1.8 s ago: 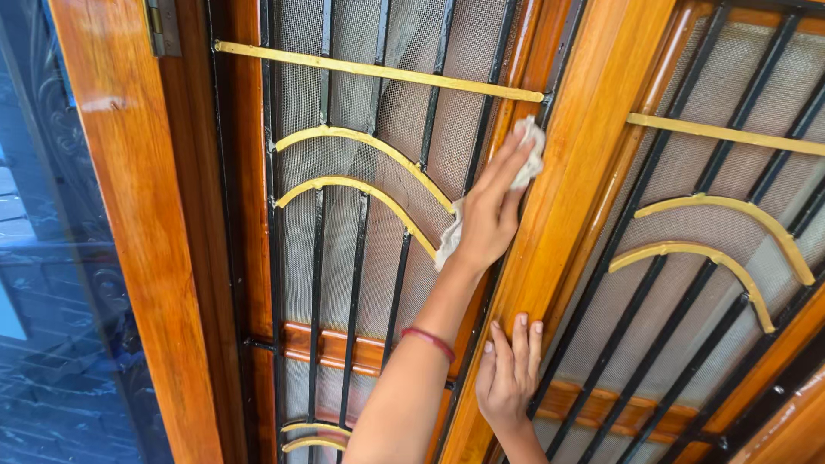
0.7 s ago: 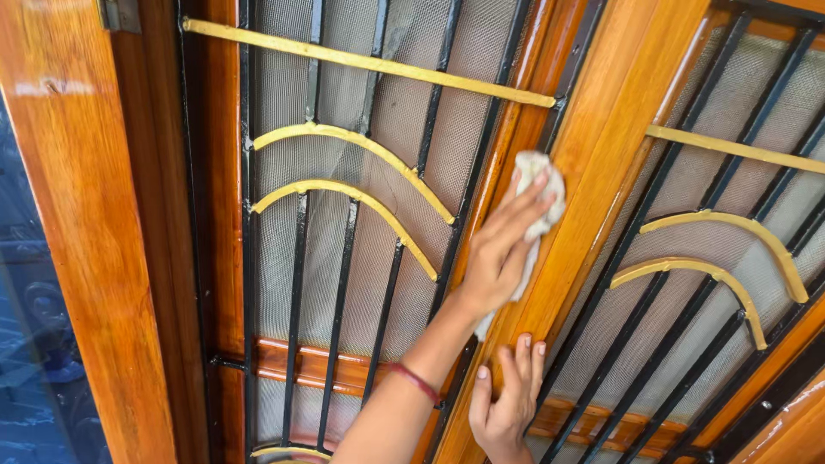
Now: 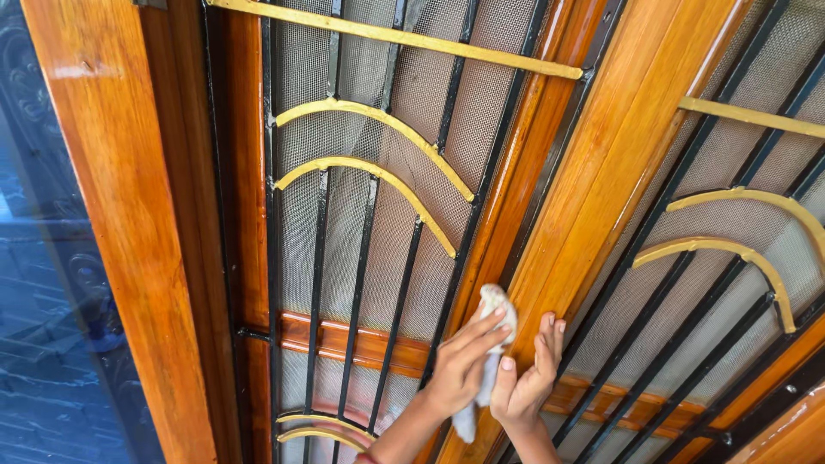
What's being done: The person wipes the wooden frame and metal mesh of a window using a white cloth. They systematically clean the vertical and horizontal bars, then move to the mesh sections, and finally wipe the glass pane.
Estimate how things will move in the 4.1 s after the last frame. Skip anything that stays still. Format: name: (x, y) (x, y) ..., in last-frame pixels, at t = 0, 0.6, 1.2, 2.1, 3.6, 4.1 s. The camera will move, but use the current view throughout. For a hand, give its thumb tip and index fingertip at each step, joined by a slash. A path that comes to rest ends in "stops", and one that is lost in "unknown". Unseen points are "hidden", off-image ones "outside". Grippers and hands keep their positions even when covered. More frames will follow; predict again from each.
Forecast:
white cloth: (495, 329) (532, 265) (476, 378) (472, 276) (409, 411) (370, 426)
left hand: (481, 346)/(506, 326) (523, 300)/(539, 268) (471, 408)/(482, 388) (472, 299)/(485, 283) (379, 394)/(386, 390) (325, 400)/(304, 396)
right hand: (509, 357)/(540, 335) (515, 363)/(543, 338) (517, 367)/(553, 338) (512, 363)/(542, 339) (390, 463)/(415, 413) (392, 425)/(393, 397)

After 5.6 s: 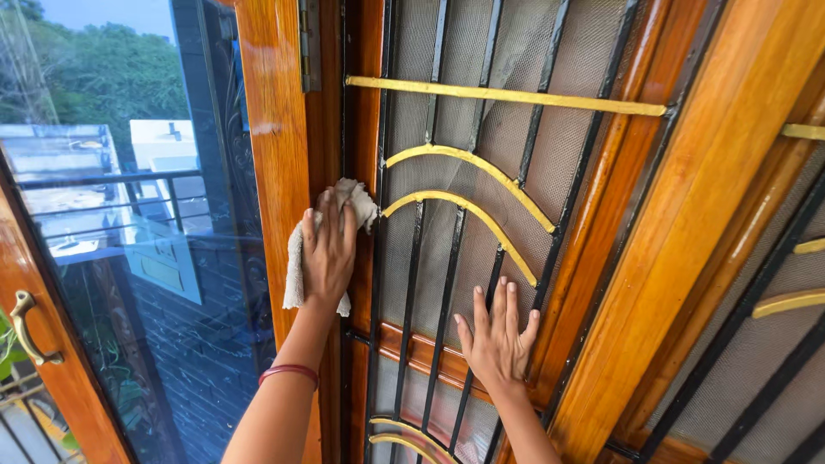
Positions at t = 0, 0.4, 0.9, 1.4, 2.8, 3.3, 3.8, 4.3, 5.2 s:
white cloth: (333, 226) (349, 214) (345, 253) (340, 312) (353, 301) (350, 334) (376, 281) (371, 318) (364, 384)
left hand: (343, 231)/(344, 199) (354, 220)/(361, 194) (356, 262)/(360, 239) (354, 321)/(358, 300) (348, 320)/(355, 289) (349, 365)/(357, 329) (381, 302)/(373, 270) (377, 335)/(381, 307) (374, 412)/(377, 378)

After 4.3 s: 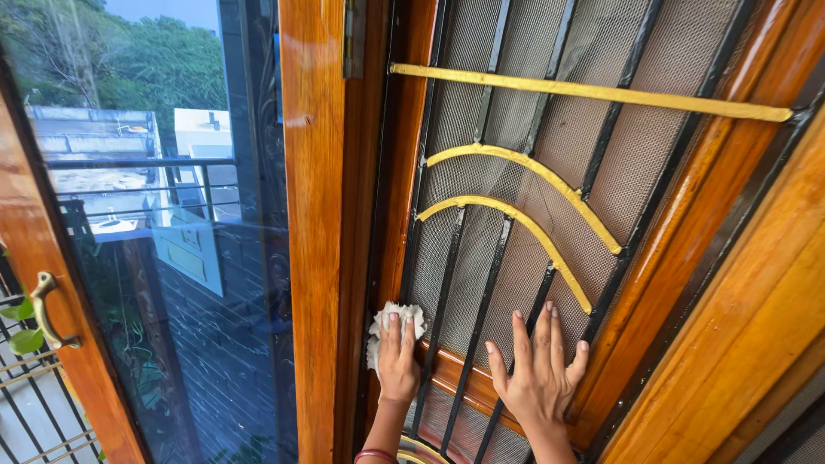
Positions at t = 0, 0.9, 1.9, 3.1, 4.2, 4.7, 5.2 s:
white cloth: (396, 329) (381, 396) (411, 339) (461, 361) (470, 420) (461, 448) (482, 387)
left hand: (400, 347)/(408, 318) (389, 428)/(395, 392) (446, 358)/(454, 327) (486, 363)/(474, 332) (477, 432)/(486, 419) outside/(474, 462) (531, 374)/(553, 367)
right hand: (492, 341)/(520, 311) (492, 341)/(520, 309) (501, 343)/(526, 312) (506, 355)/(524, 321) outside outside outside

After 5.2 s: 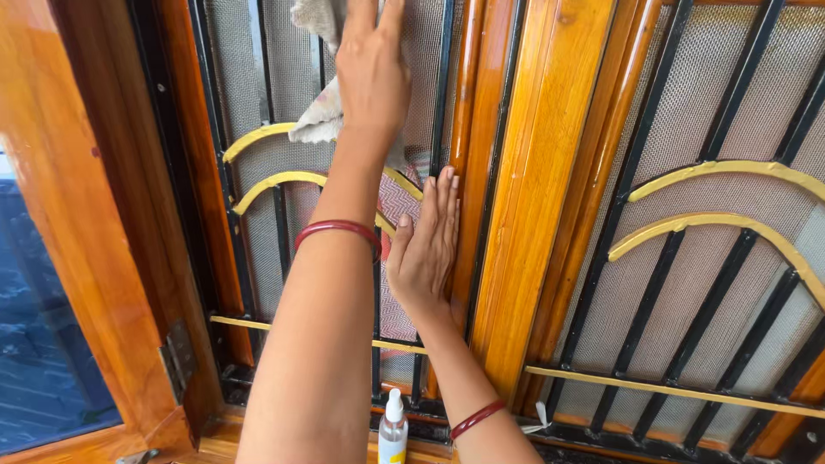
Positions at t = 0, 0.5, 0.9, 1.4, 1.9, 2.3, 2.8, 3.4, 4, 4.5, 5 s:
white cloth: (325, 84) (358, 82) (410, 121) (438, 62) (431, 100) (439, 132) (538, 12) (500, 179) (508, 110) (495, 228) (481, 341)
left hand: (383, 47)/outside (390, 112)/(391, 88) (408, 36)/outside (444, 119)/(476, 49) (446, 161)/(463, 110) (434, 182)/(446, 144) (543, 46)/outside (522, 219)/(527, 184) (541, 157)/(544, 103) (540, 293)/(525, 231) (502, 387)/(501, 352)
right hand: (409, 217)/(433, 178) (409, 219)/(434, 179) (411, 224)/(437, 188) (381, 233)/(455, 194) (385, 242)/(418, 208) (499, 185)/(507, 144) (552, 167)/(594, 84) (572, 179)/(598, 91) (572, 175)/(594, 99) (591, 184)/(610, 104) (604, 184)/(619, 102)

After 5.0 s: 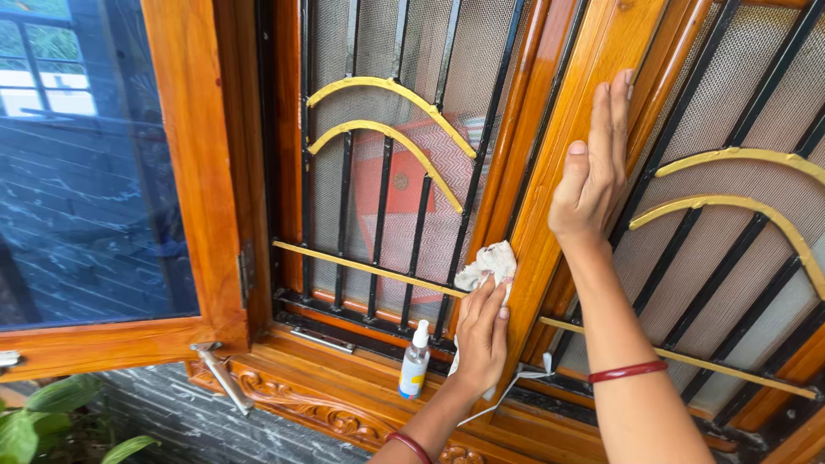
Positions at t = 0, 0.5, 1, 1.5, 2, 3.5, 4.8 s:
white cloth: (489, 273) (470, 259) (385, 158) (256, 57) (253, 110) (269, 223) (294, 143)
left hand: (502, 308)/(504, 283) (465, 224)/(472, 201) (364, 225)/(320, 198) (370, 237)/(314, 215) (364, 240)/(322, 211) (223, 133)/(212, 79) (308, 144)/(290, 116)
right hand: (589, 143)/(605, 83) (480, 244)/(504, 193) (399, 145)/(403, 111) (277, 68)/(252, 17) (259, 126)/(237, 89) (275, 219)/(257, 205) (393, 197)/(410, 163)

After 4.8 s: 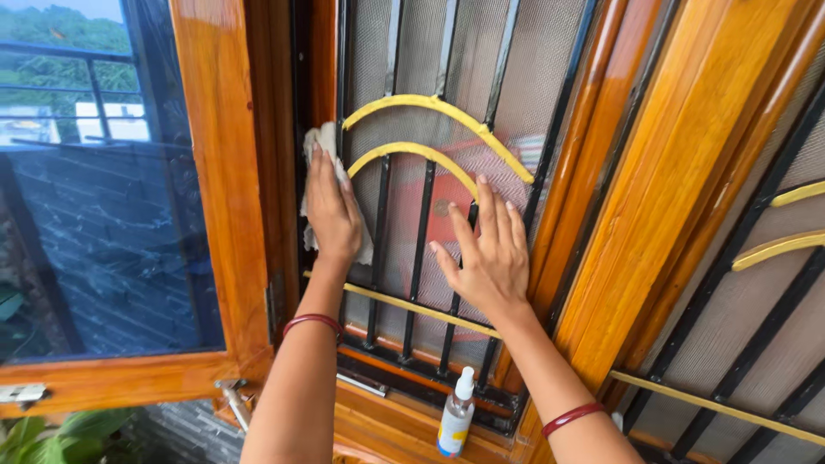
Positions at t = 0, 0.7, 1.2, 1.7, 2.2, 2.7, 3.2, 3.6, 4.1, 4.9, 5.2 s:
white cloth: (329, 180) (318, 188) (370, 152) (477, 218) (358, 89) (452, 124) (474, 215) (455, 197) (504, 235) (496, 292) outside
small clear spray bottle: (456, 416) (456, 416) (456, 416) (456, 416) (456, 416) (456, 416) (456, 416) (456, 416) (456, 416) (517, 437) outside
left hand: (343, 181)/(325, 152) (328, 205)/(315, 179) (391, 160)/(391, 146) (487, 247)/(493, 228) (359, 96)/(347, 76) (486, 138)/(493, 130) (503, 249)/(515, 240) (449, 179)/(453, 146) (516, 250)/(531, 215) (509, 300)/(525, 275) (493, 452)/(497, 436)
right hand: (434, 244)/(454, 206) (445, 246)/(458, 218) (454, 247)/(475, 208) (466, 245)/(519, 210) (488, 244)/(519, 204) (489, 244)/(526, 206) (485, 239)/(562, 210) (517, 302)/(569, 260) (479, 395)/(519, 353) (499, 446)/(540, 398) outside/(613, 442)

